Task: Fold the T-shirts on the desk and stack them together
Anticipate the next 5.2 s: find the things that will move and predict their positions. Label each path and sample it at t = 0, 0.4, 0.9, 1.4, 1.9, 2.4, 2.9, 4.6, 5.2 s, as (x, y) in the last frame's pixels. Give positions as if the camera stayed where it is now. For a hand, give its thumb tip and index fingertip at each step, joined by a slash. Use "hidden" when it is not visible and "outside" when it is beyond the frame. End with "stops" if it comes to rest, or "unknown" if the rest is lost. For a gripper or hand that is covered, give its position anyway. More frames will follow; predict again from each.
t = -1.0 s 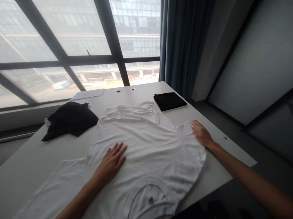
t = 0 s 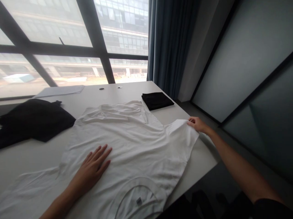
white T-shirt: (120, 152) (123, 153) (126, 154) (124, 154) (123, 150) (126, 148) (124, 143) (127, 138) (127, 138)
left hand: (108, 161)/(112, 149) (108, 162)/(112, 149) (104, 149)/(106, 139) (84, 113)/(85, 111) (87, 111)/(90, 109) (88, 110)/(88, 110) (75, 105)/(75, 104) (114, 112)/(114, 110) (96, 110)/(93, 109)
right hand: (187, 123)/(188, 124) (178, 135)/(176, 128) (163, 132)/(158, 126) (137, 104)/(137, 103) (132, 104)/(131, 103) (136, 100)/(134, 100) (141, 92)/(141, 91) (168, 97)/(171, 96) (135, 101)/(137, 99)

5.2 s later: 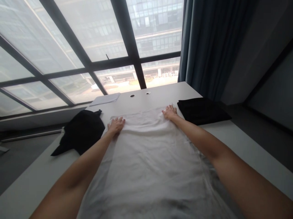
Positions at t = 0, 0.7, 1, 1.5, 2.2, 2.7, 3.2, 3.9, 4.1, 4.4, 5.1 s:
white T-shirt: (152, 158) (152, 155) (151, 155) (151, 155) (145, 158) (145, 158) (145, 158) (148, 158) (148, 155) (148, 153) (150, 153)
crumpled black T-shirt: (82, 131) (82, 131) (82, 131) (82, 131) (80, 131) (76, 132) stops
left hand: (124, 120)/(123, 118) (132, 116)/(129, 113) (134, 115)/(132, 111) (147, 115)/(146, 110) (96, 138)/(98, 135) (120, 144)/(120, 137) (123, 155)/(124, 147) (118, 125)/(124, 122) (114, 119)/(121, 116) (132, 114)/(138, 111) (131, 110)/(137, 108)
right hand: (163, 111)/(166, 107) (162, 108)/(165, 105) (154, 111)/(156, 107) (148, 117)/(148, 113) (160, 141)/(160, 134) (154, 149)/(154, 139) (166, 152)/(164, 142) (166, 117)/(159, 119) (169, 109)/(162, 109) (152, 109)/(147, 109) (155, 104)/(149, 106)

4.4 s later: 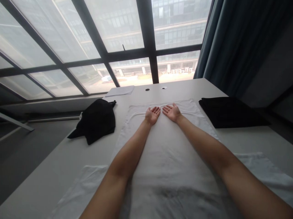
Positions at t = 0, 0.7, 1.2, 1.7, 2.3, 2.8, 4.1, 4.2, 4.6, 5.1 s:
left hand: (149, 108)/(156, 105) (148, 104)/(154, 102) (136, 105)/(143, 104) (121, 110)/(132, 107) (131, 120)/(138, 116) (130, 121)/(139, 117) (128, 120)/(134, 116) stops
right hand: (172, 104)/(165, 104) (174, 99)/(166, 101) (182, 99)/(173, 100) (192, 105)/(183, 105) (186, 104)/(178, 106) (190, 96)/(185, 96) (207, 112)/(200, 111) (205, 105)/(199, 105) (199, 94)/(195, 94) (178, 100)/(178, 97)

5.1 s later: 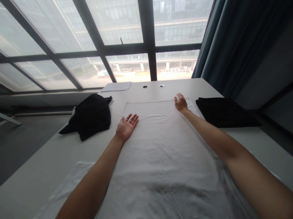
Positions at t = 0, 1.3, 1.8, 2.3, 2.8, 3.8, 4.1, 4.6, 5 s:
left hand: (124, 116)/(132, 113) outside/(169, 190) outside/(172, 207) outside/(165, 203) outside/(163, 203) outside/(167, 202) outside/(167, 199) (159, 217)/(163, 189) (161, 213)/(165, 189)
right hand: (175, 99)/(176, 96) (179, 200)/(175, 175) (184, 207)/(179, 182) (188, 207)/(178, 183) (194, 209)/(180, 185) outside/(173, 192) (184, 212)/(177, 185) (186, 205)/(180, 179) (192, 194)/(188, 170)

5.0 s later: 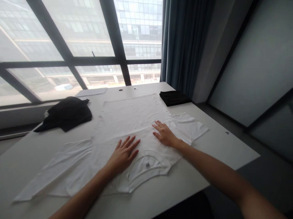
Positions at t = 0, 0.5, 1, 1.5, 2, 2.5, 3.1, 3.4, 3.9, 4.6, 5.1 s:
left hand: (137, 151)/(140, 140) (139, 157)/(143, 144) (140, 158)/(144, 145) (142, 156)/(145, 145) (139, 189)/(139, 185) (139, 173)/(141, 175) (144, 162)/(148, 146) (143, 167)/(148, 155) (131, 156)/(135, 148) (156, 127)/(158, 121) (159, 129)/(161, 124)
right hand: (153, 134)/(152, 126) (153, 142)/(150, 132) (151, 143)/(148, 131) (151, 148)/(148, 136) (151, 148)/(148, 136) (151, 147)/(147, 136) (151, 146)/(145, 137) (151, 148)/(146, 139) (151, 148)/(146, 139) (156, 134)/(157, 126) (185, 117)/(186, 114)

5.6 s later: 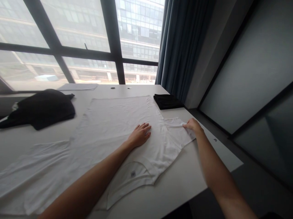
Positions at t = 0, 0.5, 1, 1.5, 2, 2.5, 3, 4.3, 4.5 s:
left hand: (149, 133)/(151, 127) (149, 131)/(152, 127) (151, 128)/(154, 126) (155, 128)/(156, 124) (157, 133)/(156, 125) (153, 133)/(155, 124) (150, 131)/(153, 124) (177, 159)/(183, 150) (165, 136)/(166, 130)

